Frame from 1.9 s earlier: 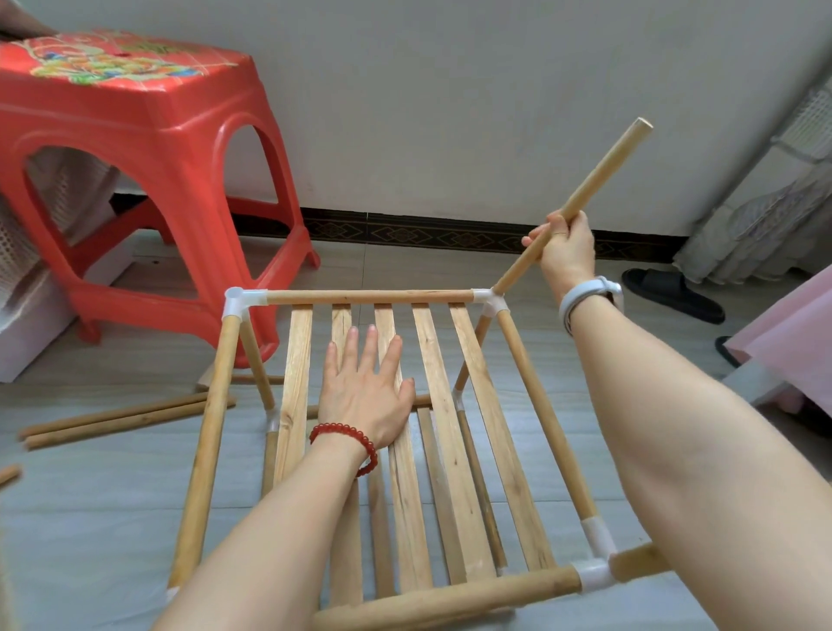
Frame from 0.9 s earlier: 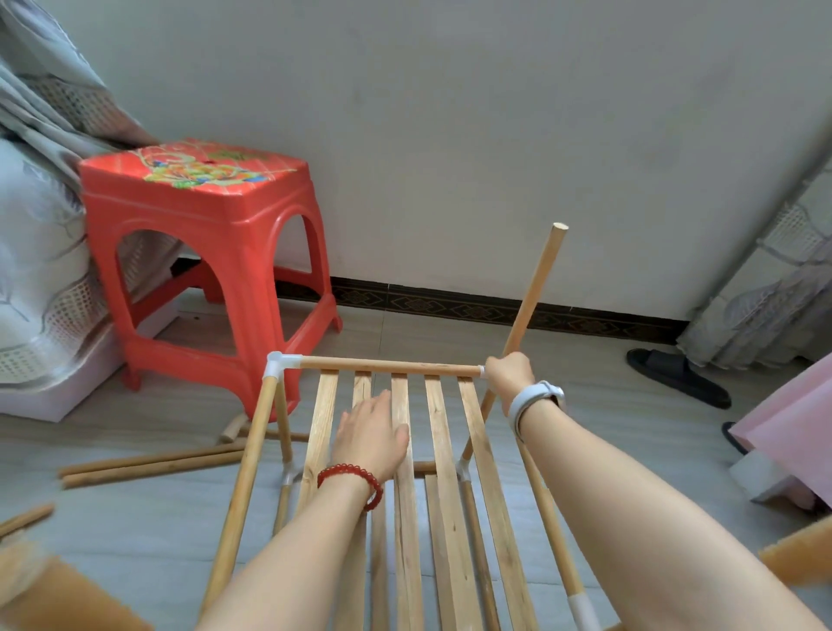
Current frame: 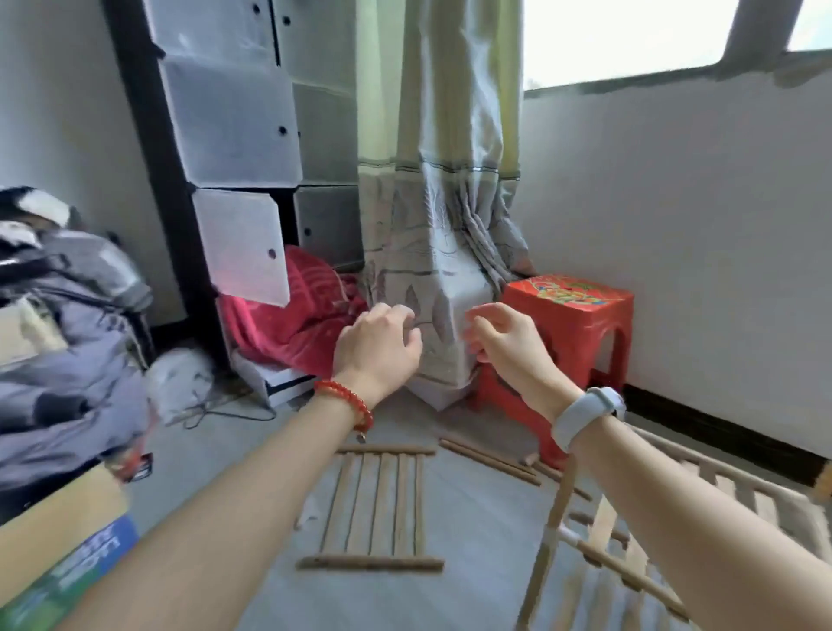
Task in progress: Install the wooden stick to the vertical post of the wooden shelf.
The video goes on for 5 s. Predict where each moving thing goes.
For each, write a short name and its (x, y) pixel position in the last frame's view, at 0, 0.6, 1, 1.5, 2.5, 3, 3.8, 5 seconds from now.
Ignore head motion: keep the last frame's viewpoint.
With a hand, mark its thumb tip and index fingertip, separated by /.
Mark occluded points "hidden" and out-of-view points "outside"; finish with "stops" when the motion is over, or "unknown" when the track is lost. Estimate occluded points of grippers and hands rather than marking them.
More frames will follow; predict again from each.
round wooden stick: hidden outside outside outside (562, 278) (631, 366) (584, 355) (577, 361)
left hand: (414, 324)/(413, 312) outside outside outside (508, 322)/(514, 300) (564, 384)/(566, 368) (569, 439)/(570, 420) (565, 440)/(567, 423)
right hand: (477, 322)/(461, 319) outside outside outside (575, 257)/(576, 266) (638, 362)/(637, 362) (584, 351)/(579, 352) (578, 356)/(573, 358)

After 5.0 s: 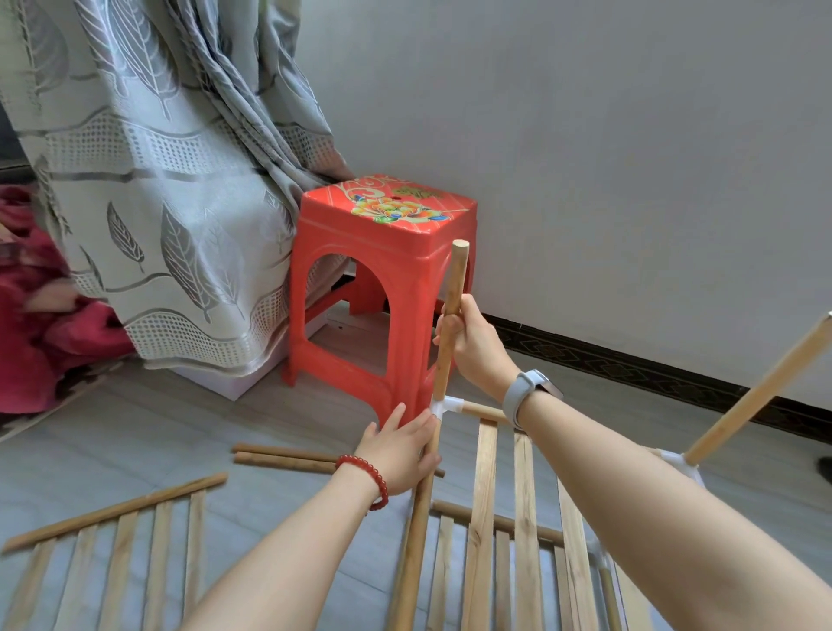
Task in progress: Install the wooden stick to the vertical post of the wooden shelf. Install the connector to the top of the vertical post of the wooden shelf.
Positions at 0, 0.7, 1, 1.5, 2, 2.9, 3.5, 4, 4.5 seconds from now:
white plastic connector: outside outside outside outside outside outside outside (4, 593) outside
left hand: (437, 449)/(437, 412) (367, 402)/(363, 376) (182, 379)/(190, 377) unknown
right hand: (451, 313)/(443, 317) (455, 356)/(470, 387) (316, 304)/(318, 331) unknown

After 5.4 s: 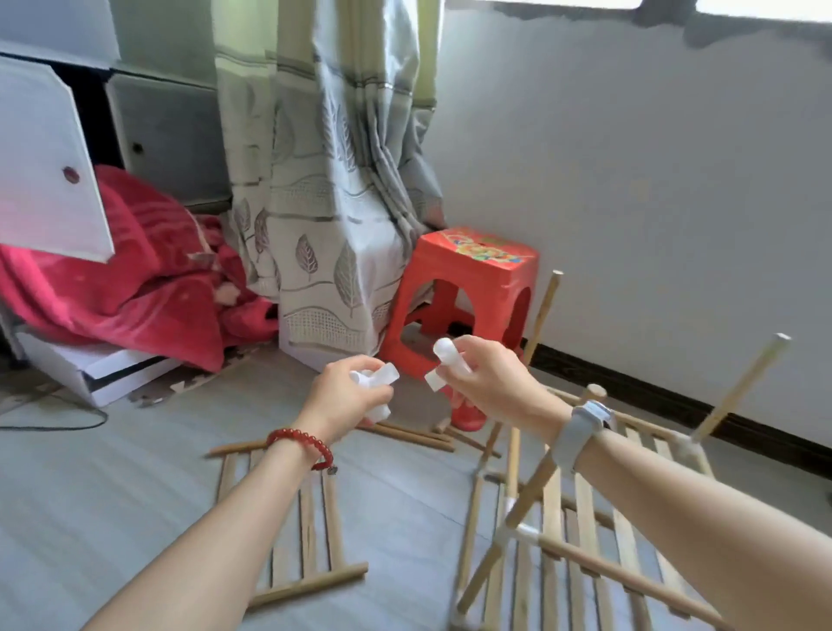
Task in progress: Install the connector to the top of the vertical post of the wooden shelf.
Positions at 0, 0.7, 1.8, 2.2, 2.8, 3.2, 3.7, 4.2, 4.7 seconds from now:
white plastic connector: (446, 362) (645, 375) (628, 367) (610, 373) (637, 363) (641, 371) (609, 371) (631, 370) (631, 370)
white plastic connector: (380, 377) (551, 371) (521, 352) (514, 346) (574, 363) (567, 362) (549, 357) (630, 287) outside
white plastic connector: (363, 381) (540, 373) (508, 354) (499, 349) (556, 367) (552, 369) (537, 363) (659, 329) outside
white plastic connector: (378, 411) (544, 412) (515, 395) (509, 389) (573, 406) (569, 405) (551, 399) (625, 340) outside
left hand: (392, 393)/(392, 376) (565, 385)/(574, 368) (534, 366)/(539, 345) (527, 358)/(530, 336) (594, 371)/(591, 352) (587, 369)/(587, 352) (569, 365)/(570, 346) (679, 284)/(659, 268) outside
right hand: (439, 362)/(436, 358) (633, 377)/(614, 346) (605, 359)/(624, 361) (603, 341)/(609, 363) (657, 364)/(639, 366) (659, 354)/(651, 361) (620, 363)/(621, 371) (728, 330)/(710, 303) outside

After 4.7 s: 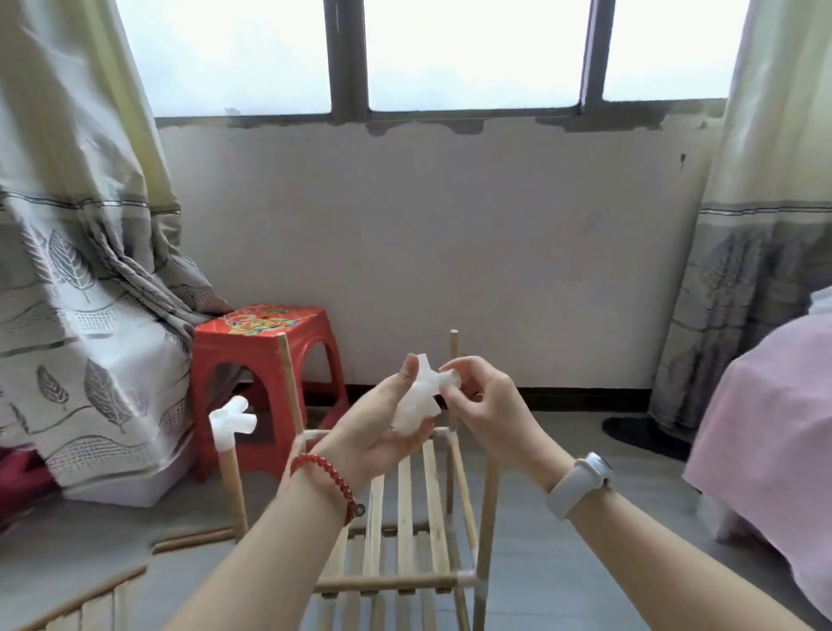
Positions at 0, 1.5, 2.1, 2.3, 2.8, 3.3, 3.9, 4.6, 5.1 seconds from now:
white plastic connector: (428, 383) (501, 411) (496, 407) (495, 406) (493, 409) (492, 410) (492, 424) stops
white plastic connector: (412, 410) (433, 424) (423, 423) (425, 425) (427, 424) (427, 414) (430, 421) (417, 356) (443, 311)
white plastic connector: (404, 424) (436, 444) (425, 445) (426, 446) (429, 446) (431, 442) (421, 417) (406, 382) (393, 342)
left hand: (419, 357)/(437, 378) (438, 424)/(439, 416) (430, 425)/(430, 417) (431, 429)/(431, 419) (433, 426)/(432, 417) (427, 412)/(434, 401) (428, 413)/(438, 402) (412, 358)/(406, 322) (399, 325)/(391, 297)
right hand: (440, 384)/(436, 375) (495, 386)/(476, 387) (495, 375)/(472, 385) (493, 374)/(470, 386) (492, 377)/(470, 388) (491, 377)/(468, 391) (492, 393)/(470, 399) (423, 361)/(418, 356) (444, 300)/(438, 297)

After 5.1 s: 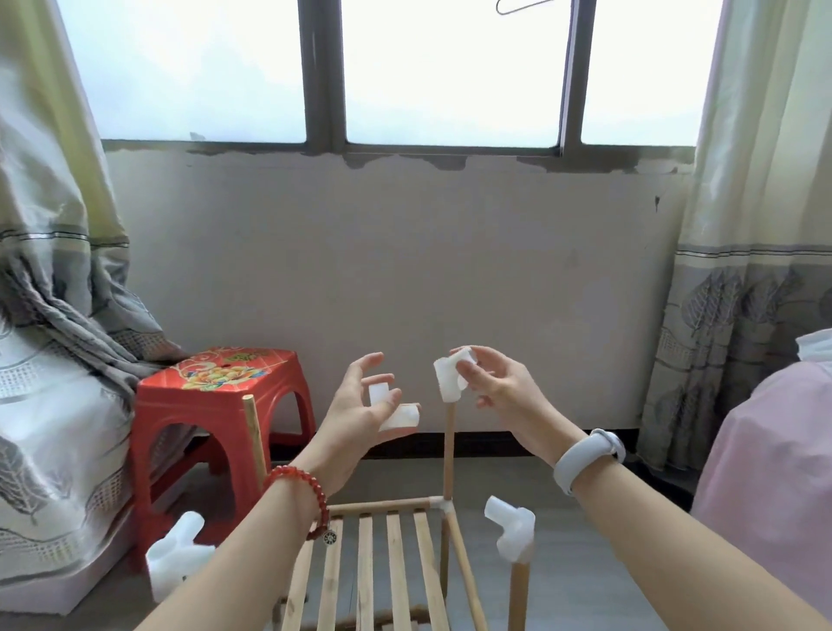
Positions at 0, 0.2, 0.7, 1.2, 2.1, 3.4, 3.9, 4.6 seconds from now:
white plastic connector: (391, 410) (391, 388) (409, 388) (415, 395) (413, 394) (444, 420) (449, 429) (446, 427)
left hand: (398, 389)/(386, 353) (388, 369)/(393, 358) (404, 371)/(413, 368) (412, 376)/(420, 374) (409, 376)/(417, 374) (460, 396)/(461, 402) (464, 404)/(464, 409) (460, 402)/(461, 409)
right hand: (453, 359)/(445, 355) (469, 354)/(464, 356) (459, 356)/(461, 359) (456, 365)/(444, 364) (461, 358)/(459, 358) (455, 362)/(443, 357) (450, 373)/(451, 370) (449, 381)/(454, 376)

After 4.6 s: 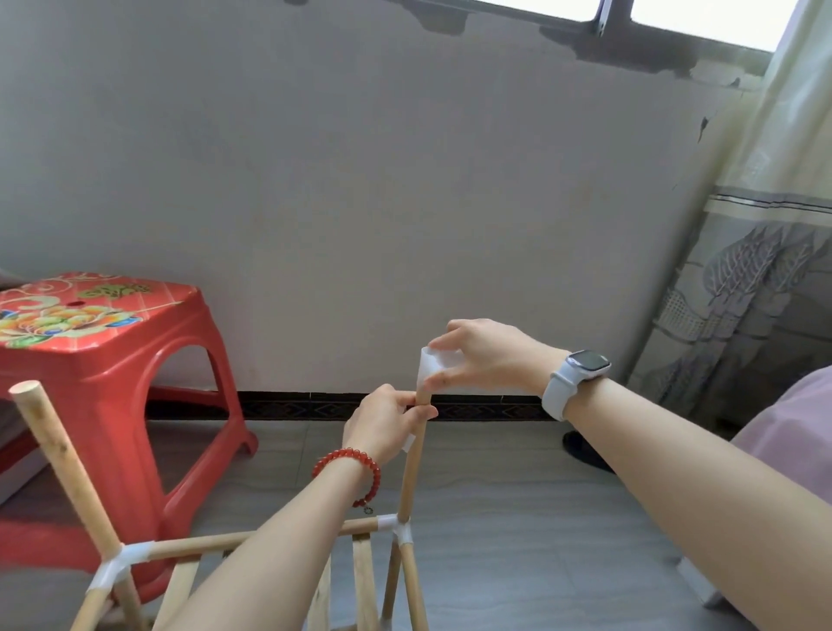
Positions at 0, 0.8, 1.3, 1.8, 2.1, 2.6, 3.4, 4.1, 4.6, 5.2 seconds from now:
white plastic connector: (408, 444) (412, 441) (380, 458) (130, 322) (30, 349) (54, 352) (39, 373) (58, 377) (72, 384) hidden
left hand: (434, 403)/(434, 415) (436, 401)/(437, 409) (402, 418)/(403, 407) (114, 243)/(205, 314) outside/(98, 335) (72, 382)/(83, 378) (64, 404)/(70, 401) (84, 401)/(92, 398) (96, 414)/(112, 398) outside
right hand: (421, 378)/(428, 364) (414, 364)/(421, 353) (420, 345)/(447, 373) (107, 344)/(128, 312) outside/(10, 327) (67, 320)/(60, 353) (6, 331)/(39, 337) (56, 365)/(35, 340) (64, 357)/(52, 328) outside

